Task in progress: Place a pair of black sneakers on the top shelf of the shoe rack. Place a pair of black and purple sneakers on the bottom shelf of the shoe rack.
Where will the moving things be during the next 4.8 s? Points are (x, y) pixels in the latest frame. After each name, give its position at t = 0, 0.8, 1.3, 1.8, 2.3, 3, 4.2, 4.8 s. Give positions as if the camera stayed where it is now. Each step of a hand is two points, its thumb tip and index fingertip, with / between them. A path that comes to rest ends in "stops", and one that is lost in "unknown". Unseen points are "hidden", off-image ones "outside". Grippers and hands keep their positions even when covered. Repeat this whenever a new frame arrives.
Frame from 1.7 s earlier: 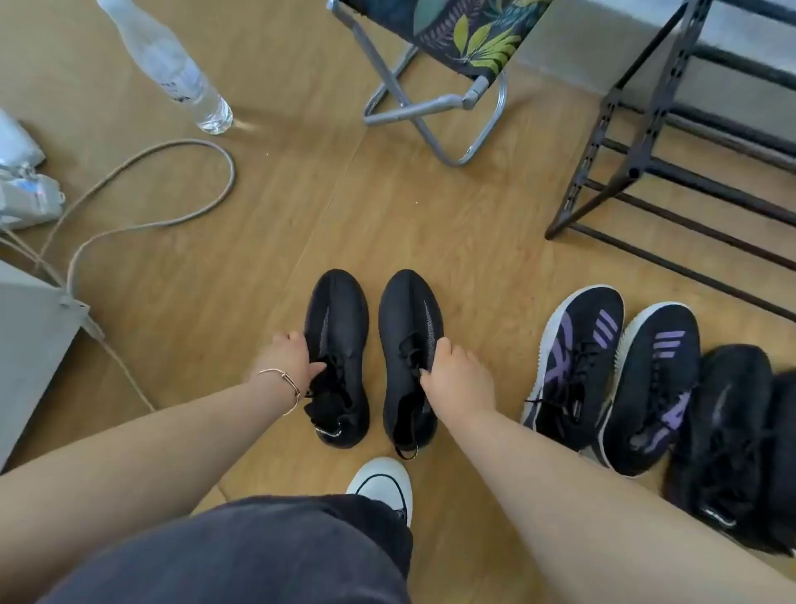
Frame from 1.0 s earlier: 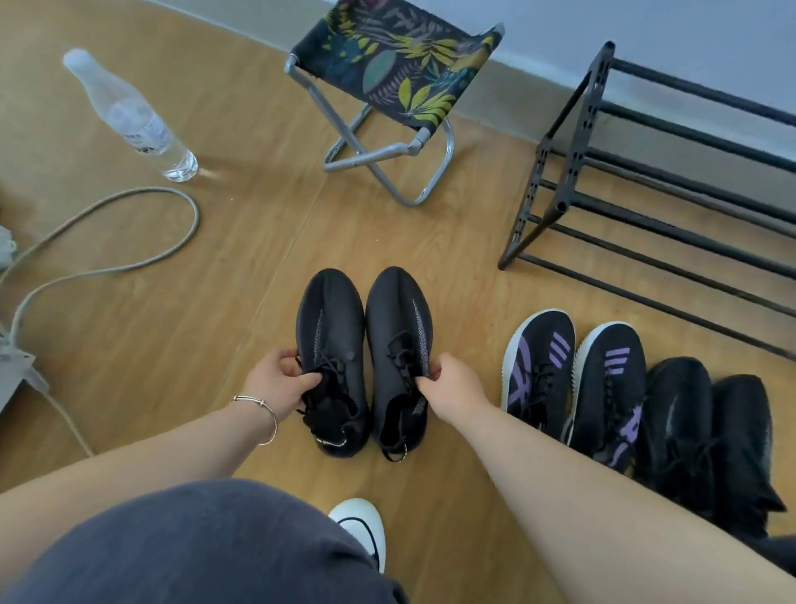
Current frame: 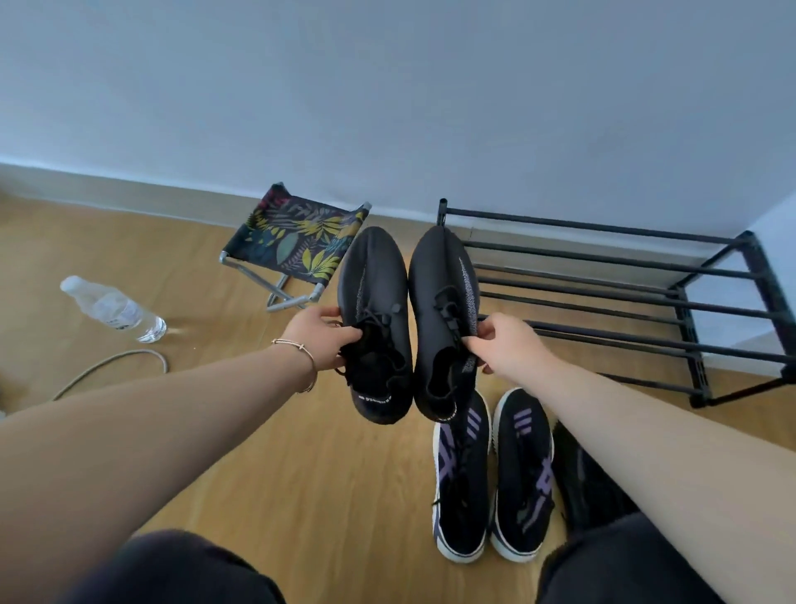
black knit sneaker, left foot: (376, 324) (456, 260) stops
black knit sneaker, right foot: (444, 323) (516, 266) stops
black and purple sneaker, left foot: (461, 476) (461, 476) (461, 476) (461, 476) (461, 476) (459, 469) (475, 347) (468, 333)
black and purple sneaker, right foot: (522, 473) (522, 473) (522, 473) (522, 473) (522, 473) (521, 471) (535, 350) (520, 338)
left hand: (362, 331)/(344, 312) (449, 247)/(444, 249) (444, 251)/(447, 256) (457, 333)/(420, 305) (472, 431)/(459, 385) (446, 512)/(431, 495) (458, 368)/(454, 358) (453, 353)/(440, 348)
right hand: (461, 337)/(472, 335) (538, 269)/(530, 280) (537, 265)/(533, 284) (544, 339)/(559, 318) (533, 455)/(544, 425) (533, 507)/(547, 518) (548, 382)/(550, 387) (528, 370)/(535, 358)

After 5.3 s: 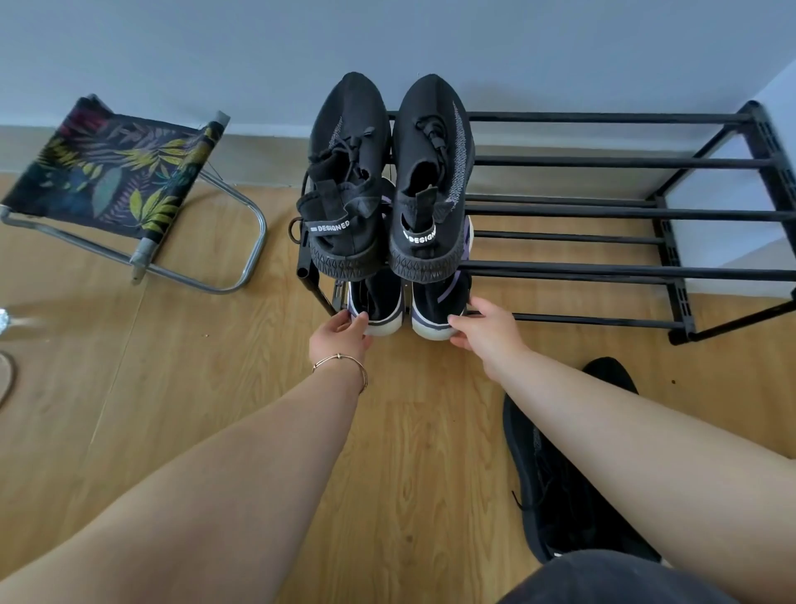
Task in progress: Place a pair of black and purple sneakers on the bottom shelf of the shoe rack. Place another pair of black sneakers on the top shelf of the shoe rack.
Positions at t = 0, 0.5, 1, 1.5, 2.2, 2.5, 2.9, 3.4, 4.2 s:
black knit sneaker, left foot: (542, 477) (542, 477) (542, 477) (542, 477) (542, 477) (559, 467) (549, 460) (546, 454) (599, 408)
black knit sneaker, right foot: (614, 467) (614, 467) (614, 467) (614, 467) (614, 467) (617, 463) (614, 465) (621, 477) (715, 432)
left hand: (363, 313)/(348, 310) (371, 314)/(340, 309) (402, 350)/(382, 292) (451, 378)/(432, 315) (543, 463)/(507, 417) (538, 483)/(510, 441) (532, 495)/(510, 466) (521, 479)/(503, 440) (563, 442)/(538, 388)
right hand: (449, 320)/(464, 294) (449, 316)/(469, 298) (467, 344)/(490, 299) (547, 405)/(570, 349) (648, 506)/(671, 480) (644, 522)/(661, 512) (640, 525)/(649, 505) (639, 541)/(647, 532) (737, 523)/(752, 515)

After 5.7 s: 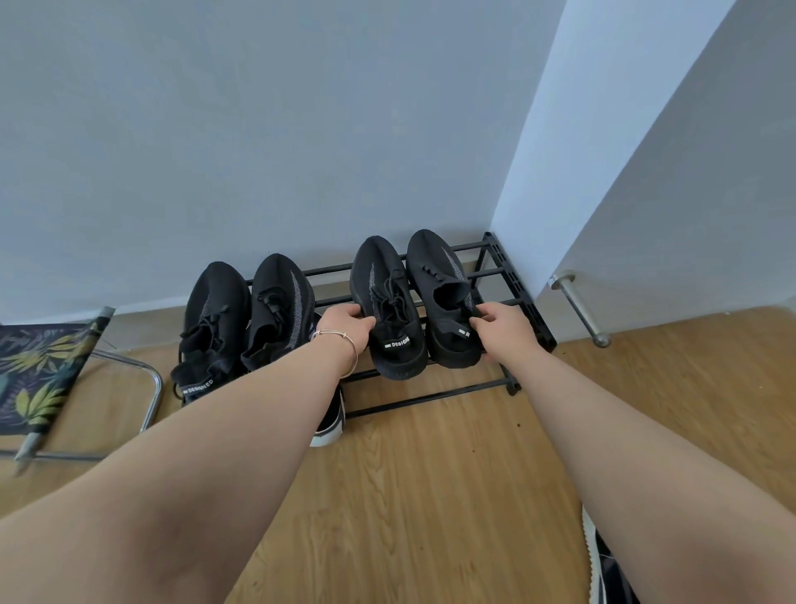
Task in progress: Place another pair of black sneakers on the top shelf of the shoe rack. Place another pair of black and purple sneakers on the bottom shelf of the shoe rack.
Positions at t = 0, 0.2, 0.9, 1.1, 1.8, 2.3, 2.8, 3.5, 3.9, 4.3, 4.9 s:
black and purple sneaker, left foot: (606, 567) (606, 567) (606, 567) (606, 567) (606, 567) (606, 567) (713, 598) (667, 568) (649, 569) (601, 549) (459, 465)
black and purple sneaker, right foot: (724, 593) (724, 593) (724, 593) (724, 593) (724, 593) (724, 593) (714, 576) (669, 591) (655, 591) (625, 553) (508, 456)
left hand: (375, 321)/(378, 319) (372, 319)/(368, 314) (399, 291)/(380, 262) (431, 297)/(411, 262) (643, 450)/(630, 404) (658, 506)/(638, 461) (629, 550)/(593, 517) (584, 549)/(569, 503) (564, 546)/(556, 505) (526, 528)/(516, 485) (427, 474)/(411, 438)
right hand: (474, 316)/(470, 308) (473, 315)/(470, 307) (470, 296)/(481, 273) (496, 308)/(509, 280) (776, 507)/(791, 468) (768, 585)/(795, 565) (737, 579)/(762, 593) outside outside outside/(655, 583) (533, 489)/(535, 468)

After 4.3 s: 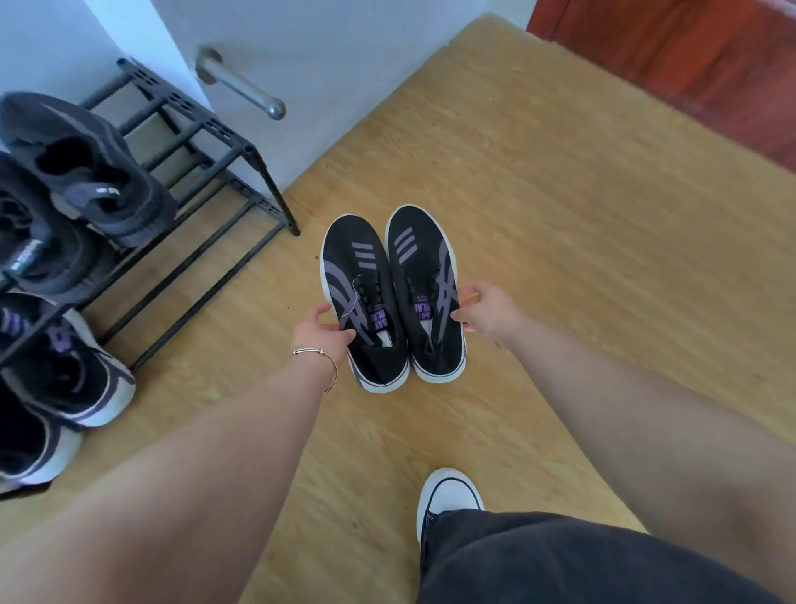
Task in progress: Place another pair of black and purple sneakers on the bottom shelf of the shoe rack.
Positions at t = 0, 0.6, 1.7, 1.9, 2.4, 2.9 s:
black and purple sneaker, left foot: (364, 303) (237, 324) (149, 315) (151, 314) (143, 310) (130, 297)
black and purple sneaker, right foot: (425, 294) (298, 289) (214, 272) (213, 271) (207, 265) (191, 255)
left hand: (351, 333)/(330, 308) (243, 356)/(211, 339) (167, 350)/(141, 344) (194, 369)/(167, 364) (198, 355)/(170, 348) (179, 335)/(138, 323)
right hand: (454, 318)/(457, 298) (334, 299)/(332, 282) (249, 278)/(252, 260) (269, 302)/(274, 282) (264, 300)/(262, 271) (236, 282)/(236, 259)

